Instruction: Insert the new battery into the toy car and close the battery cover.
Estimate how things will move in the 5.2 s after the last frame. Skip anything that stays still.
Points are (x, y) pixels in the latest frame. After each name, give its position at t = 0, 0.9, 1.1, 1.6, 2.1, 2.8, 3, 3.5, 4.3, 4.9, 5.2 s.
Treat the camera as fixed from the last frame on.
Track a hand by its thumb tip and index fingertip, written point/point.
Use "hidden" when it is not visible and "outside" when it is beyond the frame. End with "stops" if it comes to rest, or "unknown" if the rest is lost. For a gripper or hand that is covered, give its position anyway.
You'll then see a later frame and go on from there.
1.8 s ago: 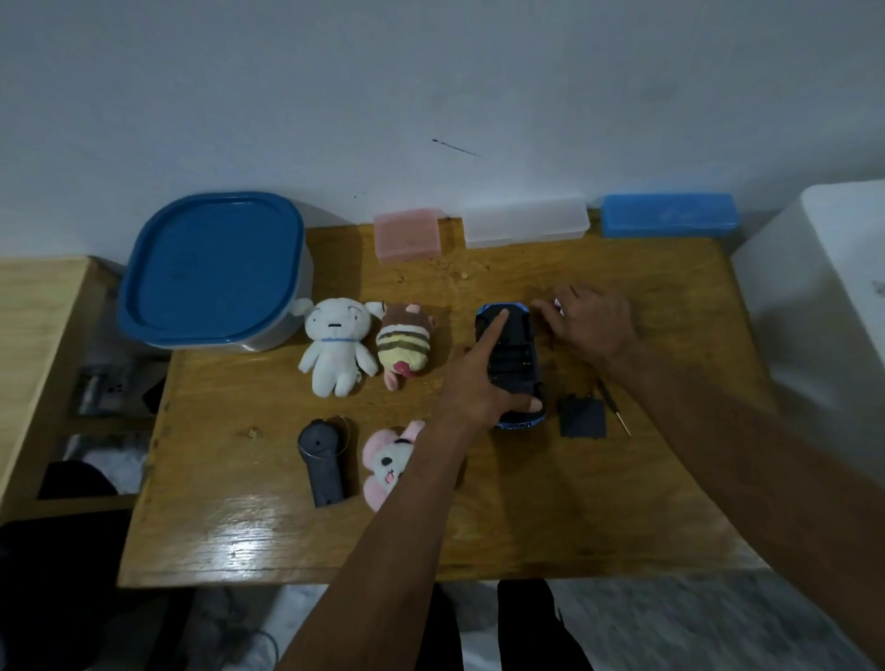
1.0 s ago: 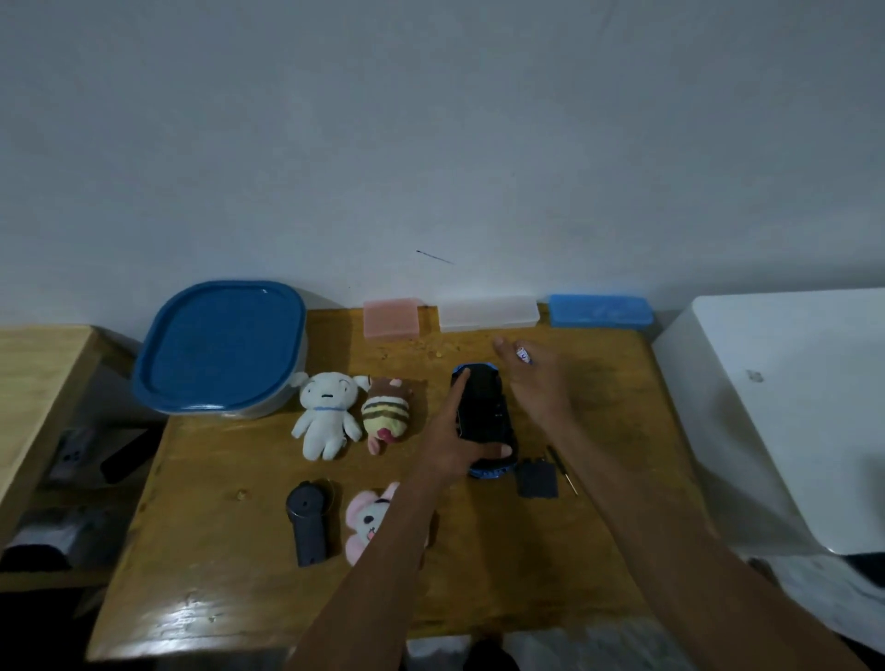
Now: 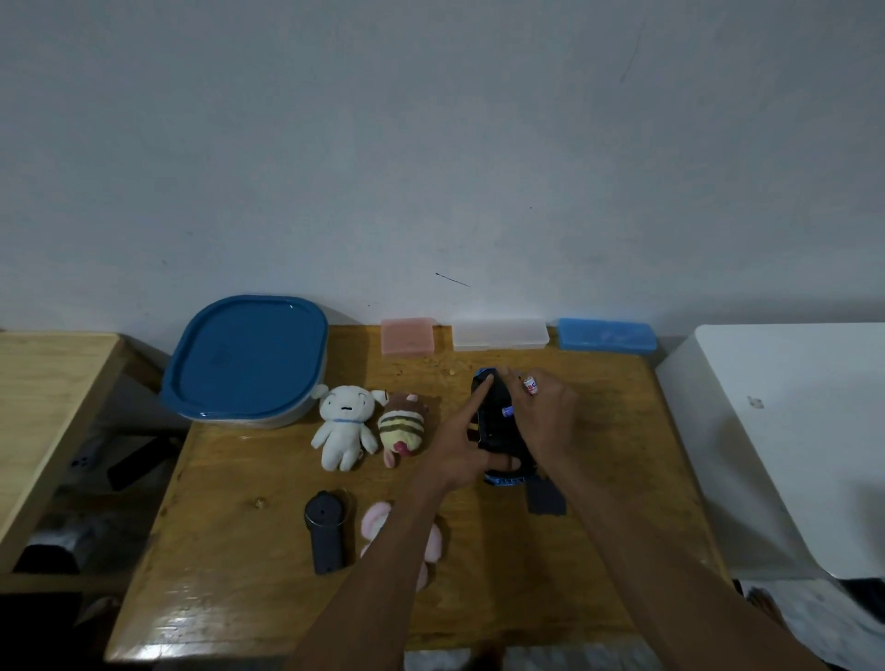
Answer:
blue toy car: (502, 426) (499, 424) (500, 420) (486, 405) (485, 409) (492, 398) (495, 391) (498, 395) stops
blue and white battery: (507, 411) (505, 409) (507, 405) (493, 391) (493, 394) (492, 387) (493, 379) (498, 383) hidden hidden hidden
blue and white battery: (531, 385) (525, 386) (534, 382) (543, 396) (541, 401) (545, 391) (546, 380) (539, 375) hidden hidden hidden
left hand: (516, 464)/(493, 378) (514, 461)/(494, 377) (512, 459)/(489, 374) (495, 444)/(474, 361) (485, 452)/(474, 363) (496, 444)/(481, 356) (502, 436)/(483, 349) (500, 439)/(489, 348) (500, 444)/(487, 360) (500, 444)/(492, 361) (498, 439)/(488, 355)
right hand: (504, 368)/(521, 396) (498, 372)/(516, 388) (516, 361)/(525, 385) (512, 377)/(522, 374) (502, 392)/(511, 390) (507, 382)/(511, 385) (507, 375)/(513, 379) (518, 369)/(522, 385) (490, 389)/(493, 389) (503, 396)/(500, 398) (504, 388)/(496, 389)

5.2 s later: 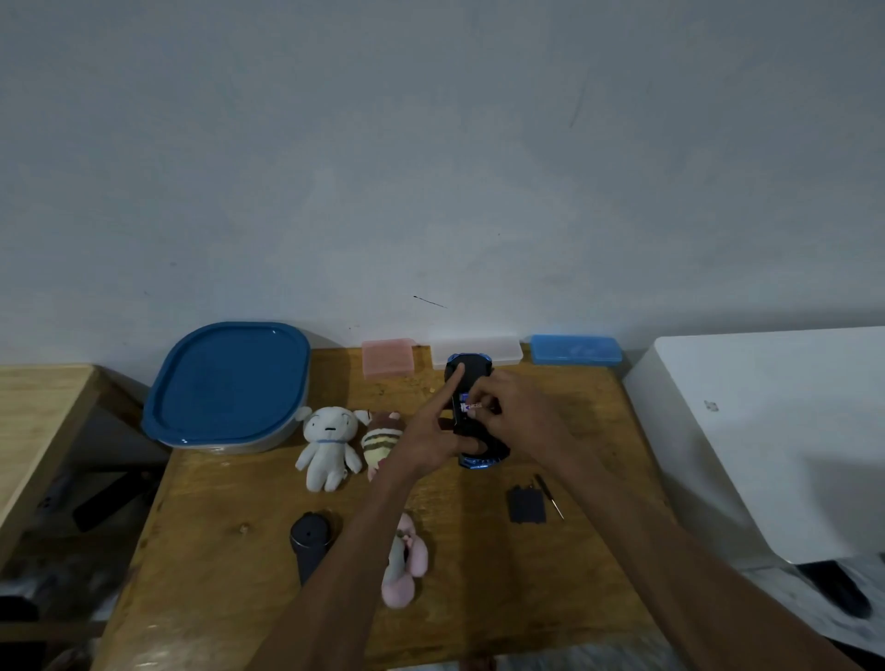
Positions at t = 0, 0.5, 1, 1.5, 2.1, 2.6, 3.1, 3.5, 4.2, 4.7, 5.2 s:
blue toy car: (474, 412) (468, 410) (469, 407) (470, 403) (474, 417) (479, 438) (478, 443) (473, 436) (472, 426) (477, 421) (483, 419)
blue and white battery: hidden (480, 402) (483, 411) (475, 418) (483, 450) (483, 450) (483, 450) (483, 450) (483, 450) hidden hidden
black battery cover: (526, 505) (526, 505) (526, 505) (526, 505) (526, 505) (527, 501) (522, 495) (525, 418) (473, 421) (477, 420) (485, 419)
left hand: (477, 451)/(464, 372) (472, 452)/(454, 372) (476, 450)/(453, 366) (478, 447)/(458, 364) (480, 461)/(461, 380) (482, 482)/(468, 401) (479, 486)/(467, 403) (476, 477)/(467, 393) (468, 467)/(466, 383) (475, 463)/(472, 379) (483, 464)/(480, 382)
right hand: (480, 402)/(472, 403) (481, 386)/(485, 377) (494, 398)/(497, 397) (488, 408)/(489, 411) (524, 439)/(522, 441) (514, 511)/(536, 486) (526, 487)/(527, 474) (537, 399)/(533, 392) (488, 401)/(484, 396) (489, 397)/(486, 393) (493, 396)/(497, 394)

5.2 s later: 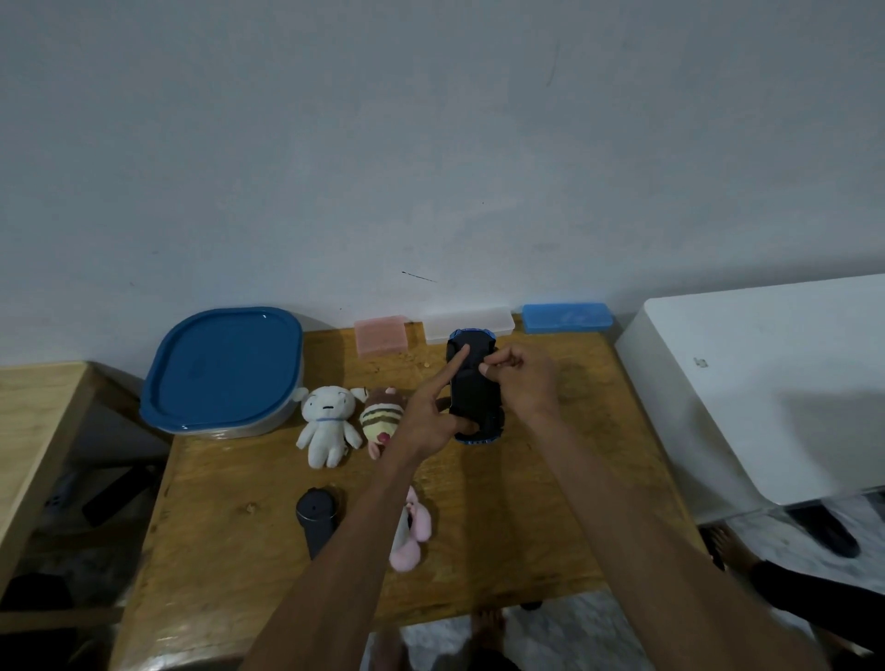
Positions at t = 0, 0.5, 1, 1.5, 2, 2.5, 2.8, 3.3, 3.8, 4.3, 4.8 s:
blue toy car: (474, 386) (490, 403) (498, 418) (497, 399) (488, 395) (487, 396) (488, 398) (493, 399) (496, 403) (490, 401) (485, 399)
black battery cover: (474, 385) (495, 400) stops
small screwdriver: hidden hidden (561, 434) (529, 358) (518, 356) (509, 355) (507, 351) (508, 347) (507, 350) (500, 348) (502, 344)
left hand: (476, 429)/(469, 350) (492, 445)/(492, 380) (501, 460)/(498, 399) (501, 439)/(496, 377) (491, 433)/(484, 373) (489, 434)/(484, 372) (491, 435)/(485, 373) (499, 436)/(491, 373) (503, 440)/(493, 376) (496, 437)/(488, 374) (491, 436)/(481, 373)
right hand: (483, 364)/(486, 361) (551, 395)/(555, 400) (562, 438)/(563, 439) (531, 353)/(529, 357) (521, 352)/(521, 354) (511, 353)/(511, 349) (505, 356)/(504, 335) (502, 346)/(509, 332) (498, 347)/(507, 341) stops

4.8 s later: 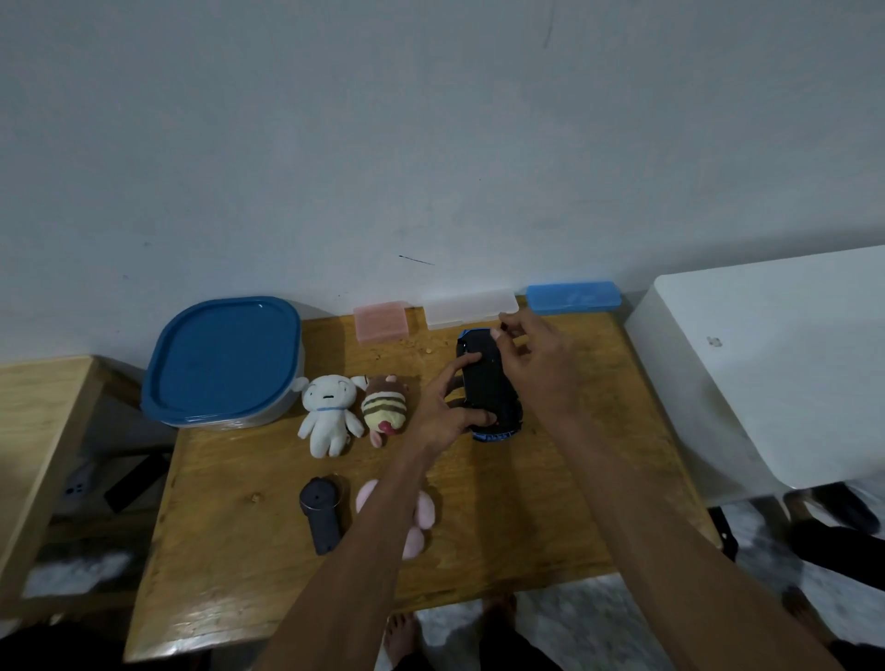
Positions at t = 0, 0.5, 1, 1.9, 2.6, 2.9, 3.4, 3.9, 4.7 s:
blue toy car: (488, 385) (485, 380) (481, 376) (490, 389) (502, 397) (502, 402) (496, 406) (502, 412) (512, 412)
small screwdriver: (502, 329) (498, 322) (494, 321) (509, 337) (552, 337) (555, 338) (560, 337) (574, 334) (541, 346)
left hand: (495, 423)/(483, 358) (490, 418)/(480, 355) (487, 416)/(478, 351) (497, 423)/(485, 362) (498, 396)/(503, 357) (505, 397)/(508, 360) (505, 385)/(503, 354) (523, 414)/(517, 375) (559, 418)/(512, 370)
right hand: (499, 330)/(505, 321) (503, 324)/(504, 312) (502, 325)/(501, 306) (499, 335)/(510, 332) (554, 323)/(563, 320) (558, 322)/(568, 318) (561, 320)/(572, 317) (569, 328)/(579, 334) (546, 349)/(536, 333)

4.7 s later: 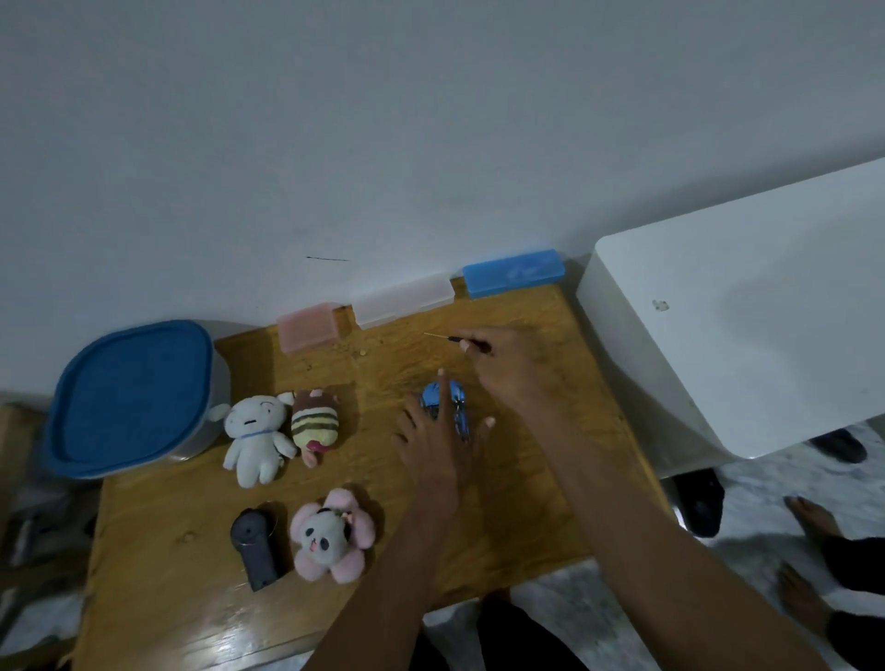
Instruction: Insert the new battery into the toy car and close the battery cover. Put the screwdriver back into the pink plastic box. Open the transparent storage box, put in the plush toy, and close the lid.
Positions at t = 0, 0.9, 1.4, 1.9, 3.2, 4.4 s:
blue toy car: (447, 411) (410, 449) stops
small screwdriver: (460, 340) (322, 333) (313, 319) (308, 296) (307, 338) (307, 338)
pink plastic box: (308, 328) (308, 325) (308, 321) (301, 326) (305, 326) (276, 329)
left hand: (491, 414)/(438, 368) (305, 351)/(301, 323) (293, 334)/(280, 300) (274, 347)/(274, 306) (277, 342)/(263, 296) (233, 327)/(230, 303)
right hand: (467, 343)/(456, 326) (320, 337)/(313, 314) (309, 324)/(305, 313) (306, 301)/(311, 295) (311, 307)/(309, 300) (260, 307)/(265, 298)

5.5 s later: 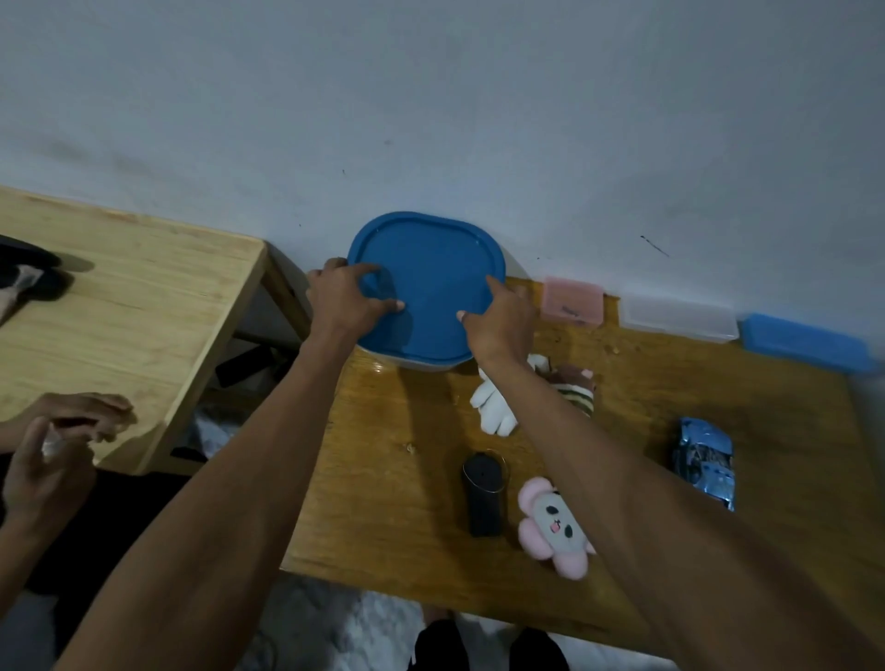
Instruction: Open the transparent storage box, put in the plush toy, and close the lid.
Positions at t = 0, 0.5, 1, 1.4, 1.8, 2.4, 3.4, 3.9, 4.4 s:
blue storage box lid: (423, 288) (410, 325) (375, 470) (374, 490) (365, 500) (374, 490) stops
white dog plush toy: (498, 400) (498, 400) (498, 400) (498, 400) (498, 400) (508, 378) (548, 301) (408, 263) (411, 274)
brown and yellow striped plush toy: (573, 390) (573, 390) (573, 390) (573, 390) (573, 390) (566, 395) (608, 311) (455, 270) (450, 280)
left hand: (404, 300)/(375, 266) (402, 362)/(355, 298) (360, 516)/(321, 437) (363, 529)/(325, 456) (389, 500)/(353, 435) (530, 408)/(515, 360) (562, 333)/(546, 267) (411, 289)/(401, 231) (408, 296)/(406, 256)
right hand: (461, 306)/(495, 273) (423, 349)/(488, 290) (388, 501)/(450, 437) (387, 525)/(443, 465) (408, 483)/(441, 450) (569, 413)/(596, 372) (611, 346)/(640, 283) (449, 287)/(468, 241) (450, 288)/(460, 251)

